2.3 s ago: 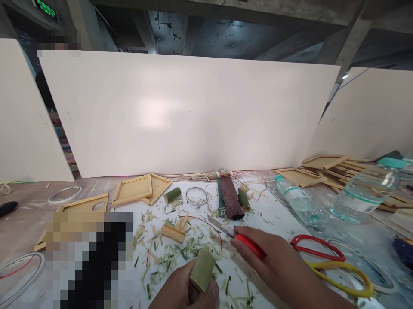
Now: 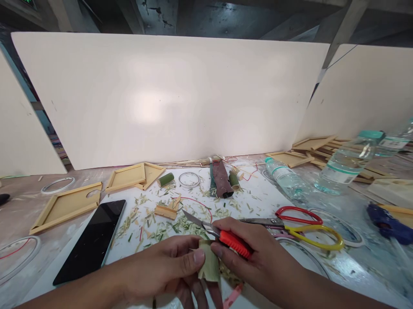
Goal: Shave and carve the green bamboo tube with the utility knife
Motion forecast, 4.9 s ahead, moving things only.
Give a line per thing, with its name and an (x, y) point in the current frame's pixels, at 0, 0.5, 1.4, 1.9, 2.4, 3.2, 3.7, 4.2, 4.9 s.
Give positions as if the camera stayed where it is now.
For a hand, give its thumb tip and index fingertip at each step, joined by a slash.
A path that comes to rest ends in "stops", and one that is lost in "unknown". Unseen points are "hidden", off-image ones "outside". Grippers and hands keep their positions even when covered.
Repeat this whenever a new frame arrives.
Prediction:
green bamboo tube: (208, 262) (196, 246) (191, 237) (198, 251) (200, 253) (194, 248) (188, 243) (187, 237) (186, 240)
red utility knife: (223, 237) (224, 234) (216, 251) (227, 220) (227, 222) (225, 224) (224, 228) (215, 253) (227, 225)
left hand: (207, 245)/(215, 266) (205, 255)/(201, 258) (212, 256)/(201, 258) (200, 228)/(208, 263) (205, 241)/(203, 238) (202, 246)/(210, 245) (206, 252)/(202, 249) (208, 251)/(198, 241) (202, 233)/(199, 240)
right hand: (213, 242)/(211, 241) (216, 240)/(213, 240) (215, 251)/(212, 245) (217, 220)/(223, 230) (217, 220)/(221, 230) (216, 223)/(223, 237) (215, 232)/(220, 239) (212, 260)/(209, 251) (219, 231)/(212, 218)

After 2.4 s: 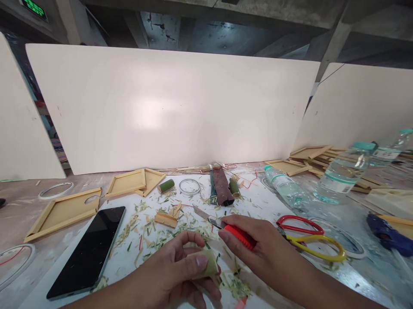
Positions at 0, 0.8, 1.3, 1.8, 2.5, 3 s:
green bamboo tube: (203, 264) (197, 258) (190, 253) (188, 246) (188, 249) (198, 256)
red utility knife: (229, 231) (227, 233) (226, 237) (217, 263) (229, 234) (228, 241)
left hand: (208, 251)/(205, 247) (205, 255)/(213, 255) (209, 262)/(204, 259) (211, 261)/(199, 250) (205, 242)/(201, 249) (221, 270)/(212, 243)
right hand: (220, 228)/(224, 239) (218, 232)/(226, 247) (217, 241)/(222, 249) (214, 271)/(210, 261) (221, 240)/(213, 226) (219, 251)/(217, 247)

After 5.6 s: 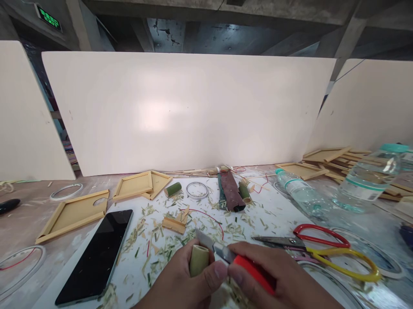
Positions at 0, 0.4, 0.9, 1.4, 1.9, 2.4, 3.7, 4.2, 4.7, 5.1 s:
green bamboo tube: (199, 261) (197, 258) (195, 264) (196, 263) (204, 263) (200, 267) (205, 268) (189, 273) stops
red utility knife: hidden (237, 250) (241, 240) (237, 272) (238, 244) (232, 267) (229, 248) (231, 263) (230, 254) (227, 270)
left hand: (228, 261)/(218, 266) (224, 256)/(211, 258) (197, 222)/(212, 251) (194, 218)/(209, 260) (233, 267)/(222, 269) (231, 274)/(214, 270) (238, 281)/(222, 270) (221, 283)/(207, 276) (220, 270)/(197, 284) (221, 287)/(198, 285)

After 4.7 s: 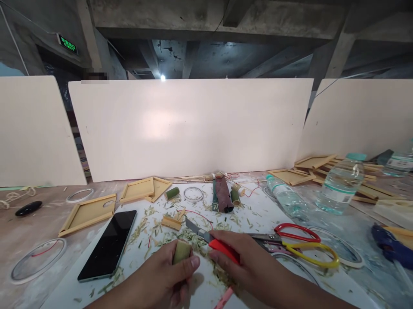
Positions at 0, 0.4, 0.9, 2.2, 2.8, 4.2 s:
red utility knife: (215, 243) (213, 256) (209, 260) (209, 260) (212, 259) (217, 248)
left hand: (204, 252)/(188, 266) (204, 263)/(189, 267) (205, 250)/(188, 268) (206, 246)/(191, 261) (203, 259)/(192, 268) (206, 258)/(192, 272)
right hand: (209, 251)/(209, 253) (210, 264)/(211, 271) (209, 267)/(200, 256) (209, 266)/(205, 267) (209, 266)/(209, 269) (212, 255)/(222, 266)

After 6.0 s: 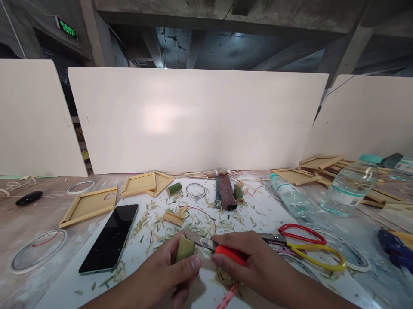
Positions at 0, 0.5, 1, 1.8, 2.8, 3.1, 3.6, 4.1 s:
green bamboo tube: (185, 251) (181, 247) (185, 246) (186, 241) (189, 245) (191, 248) (185, 247) (184, 246)
red utility knife: (218, 249) (216, 252) (222, 247) (212, 259) (214, 262) (213, 266) (218, 233) (216, 246)
left hand: (202, 254)/(196, 257) (208, 257)/(193, 256) (207, 254)/(201, 256) (213, 254)/(197, 264) (217, 261)/(194, 258) (218, 272)/(193, 261) (208, 238)/(189, 264) (206, 244)/(194, 259)
right hand: (212, 252)/(214, 262) (210, 256)/(214, 267) (214, 251)/(214, 258) (211, 270)/(200, 248) (212, 271)/(210, 272) (212, 276)/(208, 272) (221, 238)/(213, 223) (216, 253)/(207, 238)

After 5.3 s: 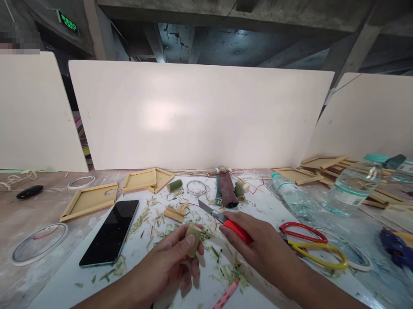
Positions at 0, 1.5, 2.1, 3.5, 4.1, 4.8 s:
green bamboo tube: (192, 240) (185, 245) (188, 238) (185, 244) (186, 239) (190, 243)
red utility knife: (227, 223) (215, 246) (224, 232) (223, 232) (209, 254) (227, 226)
left hand: (200, 232)/(201, 243) (210, 238)/(192, 260) (203, 238)/(202, 240) (210, 242)/(192, 254) (210, 242)/(195, 254) (206, 252)/(200, 250)
right hand: (223, 226)/(219, 221) (216, 248)/(210, 235) (221, 235)/(216, 227) (222, 238)/(215, 223) (210, 263)/(201, 238) (222, 226)/(216, 230)

